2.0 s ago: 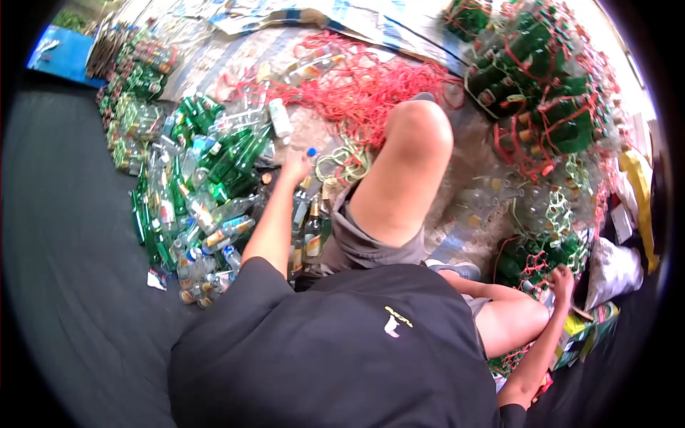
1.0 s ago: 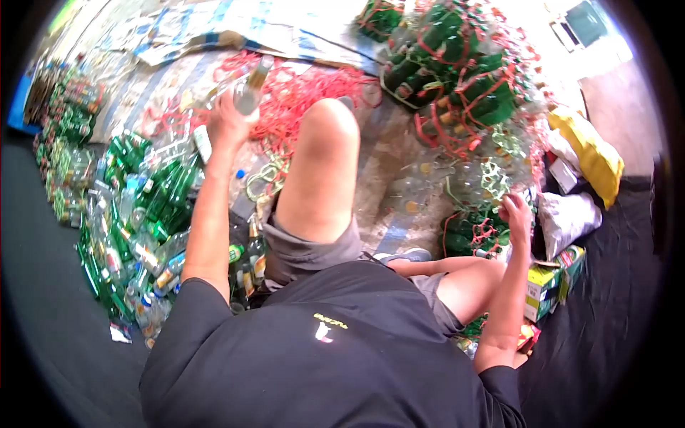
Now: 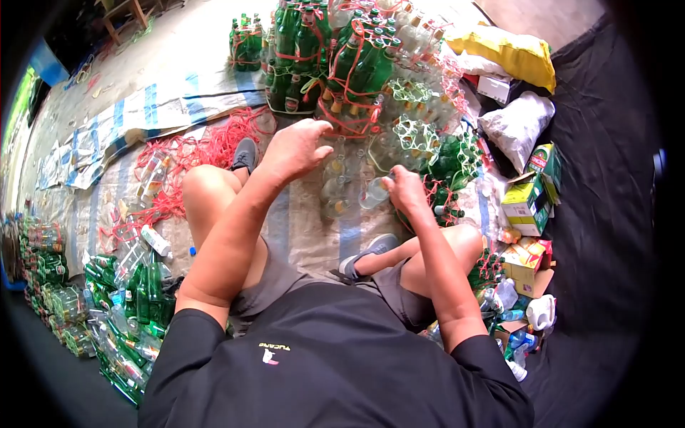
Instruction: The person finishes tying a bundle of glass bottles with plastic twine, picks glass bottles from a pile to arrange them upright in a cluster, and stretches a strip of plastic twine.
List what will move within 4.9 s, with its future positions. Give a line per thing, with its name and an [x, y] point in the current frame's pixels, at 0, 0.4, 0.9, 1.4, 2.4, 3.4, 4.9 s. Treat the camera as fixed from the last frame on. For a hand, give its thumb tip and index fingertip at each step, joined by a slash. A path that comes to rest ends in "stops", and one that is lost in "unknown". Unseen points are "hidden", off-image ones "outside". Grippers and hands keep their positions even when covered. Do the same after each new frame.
clear glass bottle with gold neck label: [376, 193] [361, 184] [353, 180] [361, 177] [353, 181] stops
clear glass bottle with orange label: hidden hidden hidden hidden [229, 305] [395, 161] [360, 201]
left hand: [329, 151]/[328, 131] [330, 161]/[332, 143] [323, 168]/[327, 152] [276, 128]/[276, 106] [220, 287]/[212, 290] [401, 150]/[404, 134] [344, 149]/[344, 137]
right hand: [384, 179]/[394, 172] [365, 179]/[371, 172] [359, 180]/[360, 167] [366, 181]/[371, 164] [418, 168]/[417, 164] [438, 153]/[431, 150] [364, 202]/[369, 193]

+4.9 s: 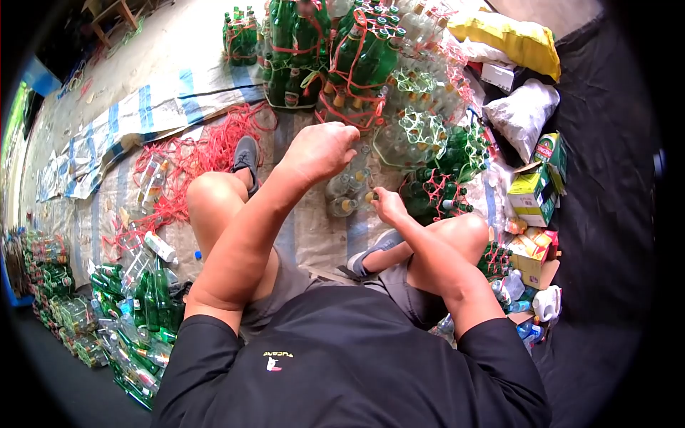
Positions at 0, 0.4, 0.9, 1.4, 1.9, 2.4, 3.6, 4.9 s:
clear glass bottle with yellow label: [191, 369] [191, 369] [191, 369] [191, 369] [191, 369] [192, 369] [308, 153] hidden
left hand: [352, 154]/[351, 140] [346, 159]/[345, 146] [343, 152]/[342, 140] [166, 151]/[164, 145] [228, 312]/[224, 309] [199, 345]/[200, 344] [319, 140]/[315, 130] [274, 90]/[265, 75]
right hand: [372, 201]/[376, 191] [363, 201]/[370, 186] [371, 208]/[377, 186] [449, 174]/[447, 163] [455, 201]/[449, 194] [454, 203]/[448, 196] [434, 176]/[433, 173] [437, 180]/[433, 178]

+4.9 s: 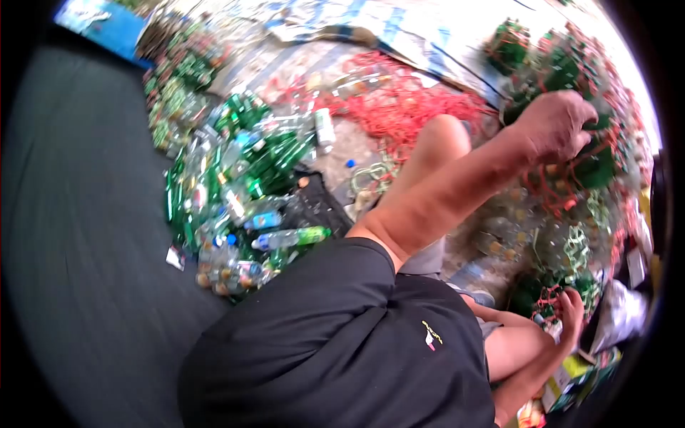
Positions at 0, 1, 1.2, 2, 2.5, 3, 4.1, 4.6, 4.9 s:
clear glass bottle: [270, 205] [267, 201] [273, 190] [524, 186] [501, 210] hidden hidden hidden hidden
clear glass bottle with gold label: [232, 201] [232, 201] [232, 201] hidden hidden hidden [239, 208] [241, 211] [241, 177]
left hand: [586, 141]/[585, 125] [296, 184]/[296, 188] [300, 167]/[297, 165] [550, 175]/[549, 160] [507, 212]/[511, 201] [524, 200]/[525, 200] [221, 194]/[215, 190] [221, 201]/[212, 198] [226, 160]/[215, 156]
right hand: [564, 293]/[562, 289] [556, 309]/[556, 305] [557, 308]/[556, 304] [554, 300]/[553, 299] [555, 302]/[552, 300] [550, 299]/[548, 299] [554, 311]/[553, 305] stops

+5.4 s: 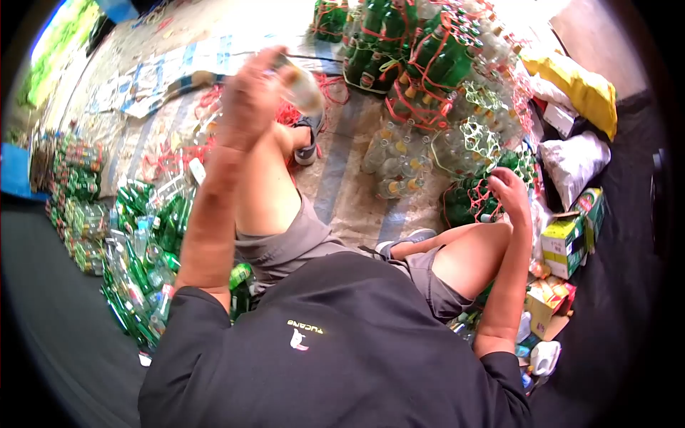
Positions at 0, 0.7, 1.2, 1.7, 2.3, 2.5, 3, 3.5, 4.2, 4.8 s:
clear glass bottle with gold label: [298, 86] [370, 174] stops
strip of red plastic twine: hidden hidden hidden hidden hidden hidden hidden [272, 154] [228, 173] [234, 144]
left hand: [285, 69]/[284, 52] [387, 169]/[390, 157] [386, 173]/[389, 159] [391, 164]/[395, 156] [262, 40]/[264, 40] [285, 131]/[284, 129] [286, 161]/[286, 160] [270, 153]/[270, 151] [218, 180]/[219, 187] [237, 144]/[236, 144]
right hand: [492, 179]/[490, 174] [463, 191]/[463, 185] [462, 194]/[463, 188] [461, 198]/[461, 193] [456, 192]/[455, 186] [462, 194]/[462, 190] [454, 183]/[455, 181] stops

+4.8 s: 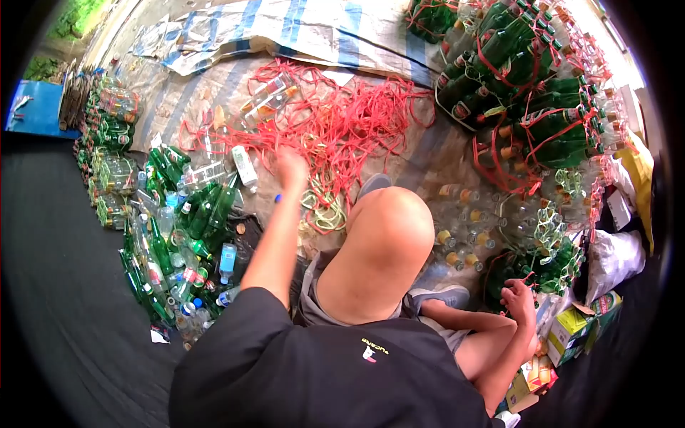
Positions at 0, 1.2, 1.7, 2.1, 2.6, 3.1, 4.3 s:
strip of red plastic twine: [289, 153] [135, 40] hidden hidden hidden [634, 218] [409, 329]
left hand: [293, 155]/[291, 152] [89, 70]/[103, 43] unknown
right hand: [504, 290]/[506, 284] [507, 300]/[508, 292] [512, 311]/[512, 301] [595, 339]/[631, 262] unknown

